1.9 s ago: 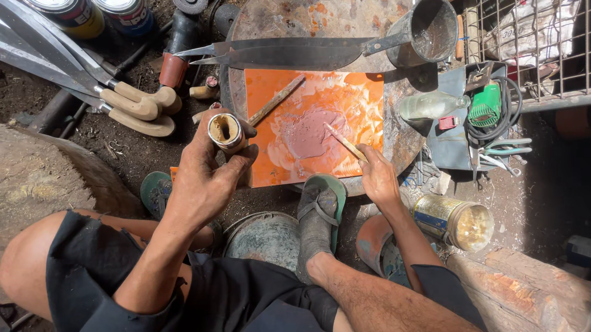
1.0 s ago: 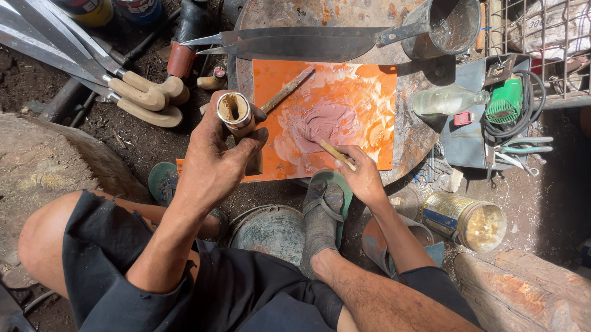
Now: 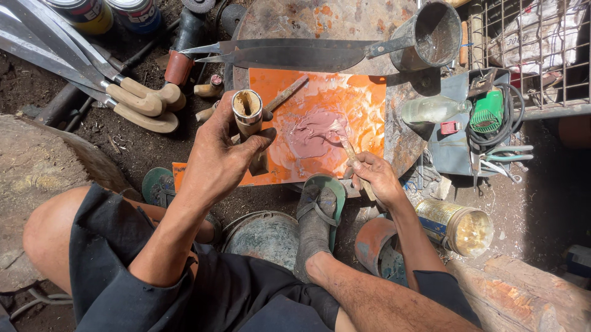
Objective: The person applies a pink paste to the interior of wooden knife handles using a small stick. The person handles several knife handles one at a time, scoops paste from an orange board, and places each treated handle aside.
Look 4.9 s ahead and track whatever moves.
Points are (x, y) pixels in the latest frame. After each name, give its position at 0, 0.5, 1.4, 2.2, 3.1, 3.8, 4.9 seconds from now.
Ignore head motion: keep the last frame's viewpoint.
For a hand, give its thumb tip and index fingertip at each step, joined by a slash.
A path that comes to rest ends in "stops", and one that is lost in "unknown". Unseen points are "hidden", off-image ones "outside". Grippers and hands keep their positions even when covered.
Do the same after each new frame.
hollow wooden knife handle with metal collar: (250, 121) (256, 118) (275, 123) (288, 138) (257, 147) stops
small wooden stick coated in pink paste: (356, 163) (354, 156) (366, 146) (391, 145) (341, 159) (345, 158) (344, 163)
left hand: (267, 139)/(262, 110) (279, 136)/(265, 104) (292, 143)/(280, 118) (307, 160)/(291, 121) (276, 172)/(248, 141) (276, 171)/(248, 140) (281, 170)/(247, 147)
right hand: (353, 165)/(349, 163) (359, 163)/(356, 158) (368, 159)/(370, 148) (398, 172)/(395, 140) (363, 196)/(357, 148) (366, 199)/(361, 148) (369, 205)/(363, 150)

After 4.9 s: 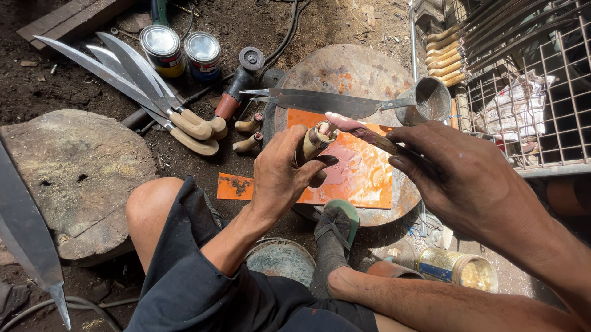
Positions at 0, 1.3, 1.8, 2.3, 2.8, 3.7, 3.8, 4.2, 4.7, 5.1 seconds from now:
small wooden stick coated in pink paste: (380, 142) (381, 142) (379, 141) (378, 142) (380, 143) (376, 151) (374, 155) (372, 159) (369, 159) (375, 148)
left hand: (326, 165)/(307, 143) (325, 165)/(312, 139) (326, 166)/(309, 143) (327, 165)/(310, 141) (329, 167)/(313, 141) (335, 168)/(319, 136) (334, 169)/(319, 136) (334, 168)/(318, 136) (335, 171)/(320, 138) (337, 165)/(321, 141)
right hand: (396, 168)/(392, 135) (396, 165)/(393, 134) (394, 166)/(392, 136) (392, 165)/(391, 136) (395, 166)/(401, 142) (390, 171)/(395, 160) (389, 172)/(387, 163) (391, 164)/(379, 161) (377, 176)/(375, 170) (389, 164)/(381, 160)

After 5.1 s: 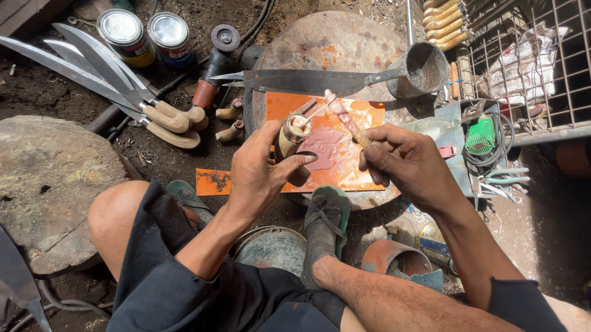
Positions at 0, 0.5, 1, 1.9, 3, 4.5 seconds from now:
hollow wooden knife handle with metal collar: (291, 139) (281, 136) (282, 128) (276, 127) stops
small wooden stick coated in pink paste: (357, 134) (351, 162) (345, 166) (348, 165) (338, 172) (368, 157)
left hand: (313, 158)/(293, 133) (305, 152)/(287, 131) (303, 146)/(289, 118) (300, 145)/(281, 120) (299, 142)/(281, 120) (301, 147)/(281, 129)
right hand: (372, 152)/(365, 147) (357, 168)/(358, 161) (352, 173)/(349, 166) (351, 172)/(349, 167) (339, 179)/(341, 173) (367, 167)/(371, 162)

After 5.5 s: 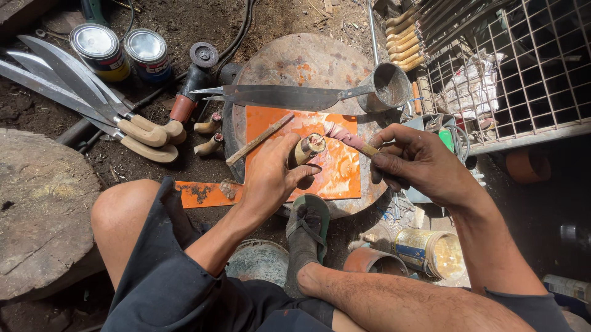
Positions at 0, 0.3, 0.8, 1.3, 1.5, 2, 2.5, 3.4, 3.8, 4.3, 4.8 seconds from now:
hollow wooden knife handle with metal collar: (307, 151) (304, 147) (299, 144) stops
small wooden stick coated in pink paste: (368, 150) (369, 144) (369, 137) (366, 136) (366, 136) (367, 136) (366, 136) (370, 141) (367, 142) stops
left hand: (318, 173)/(302, 146) (315, 171)/(301, 134) (315, 168)/(300, 129) (311, 166)/(295, 130) (310, 167)/(294, 132) (311, 166)/(295, 130) (311, 165)/(294, 131) (311, 165)/(291, 115) (313, 167)/(294, 126) (313, 165)/(293, 119) (315, 165)/(297, 122)
right hand: (376, 159)/(371, 152) (379, 156)/(373, 146) (373, 149)/(375, 142) (372, 149)/(371, 142) (374, 151)/(374, 141) (373, 152)/(376, 143) (370, 153)/(372, 138) (375, 156)/(381, 145) (371, 157)/(377, 147) (370, 157)/(379, 146) (371, 157)/(388, 155)

